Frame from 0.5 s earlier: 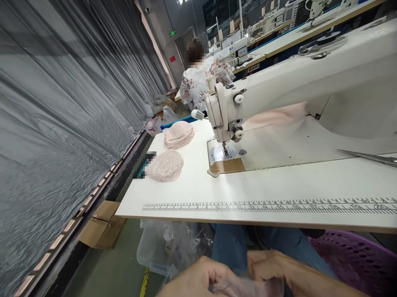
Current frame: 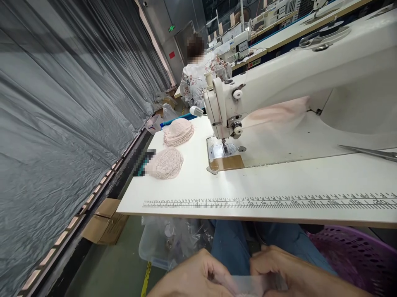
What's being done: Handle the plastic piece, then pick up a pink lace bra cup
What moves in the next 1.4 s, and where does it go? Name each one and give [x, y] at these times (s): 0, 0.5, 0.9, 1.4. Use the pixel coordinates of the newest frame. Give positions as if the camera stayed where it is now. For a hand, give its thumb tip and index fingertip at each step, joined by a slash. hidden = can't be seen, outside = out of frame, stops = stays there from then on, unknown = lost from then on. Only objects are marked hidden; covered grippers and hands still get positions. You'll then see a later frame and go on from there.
translucent plastic piece: [249, 285] [251, 285] [249, 282] [243, 271]
left hand: outside outside/[240, 296] outside outside
right hand: outside outside outside/[264, 292] outside/[251, 273]

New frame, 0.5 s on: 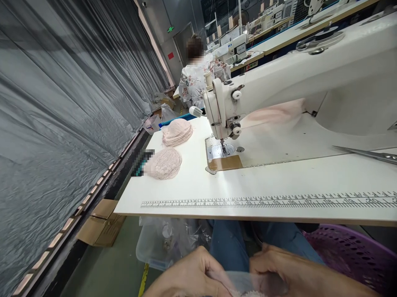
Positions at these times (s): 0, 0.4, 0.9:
translucent plastic piece: [249, 284] [247, 281] [241, 270]
left hand: outside/[238, 295] outside outside
right hand: outside outside/[262, 291] outside/[249, 272]

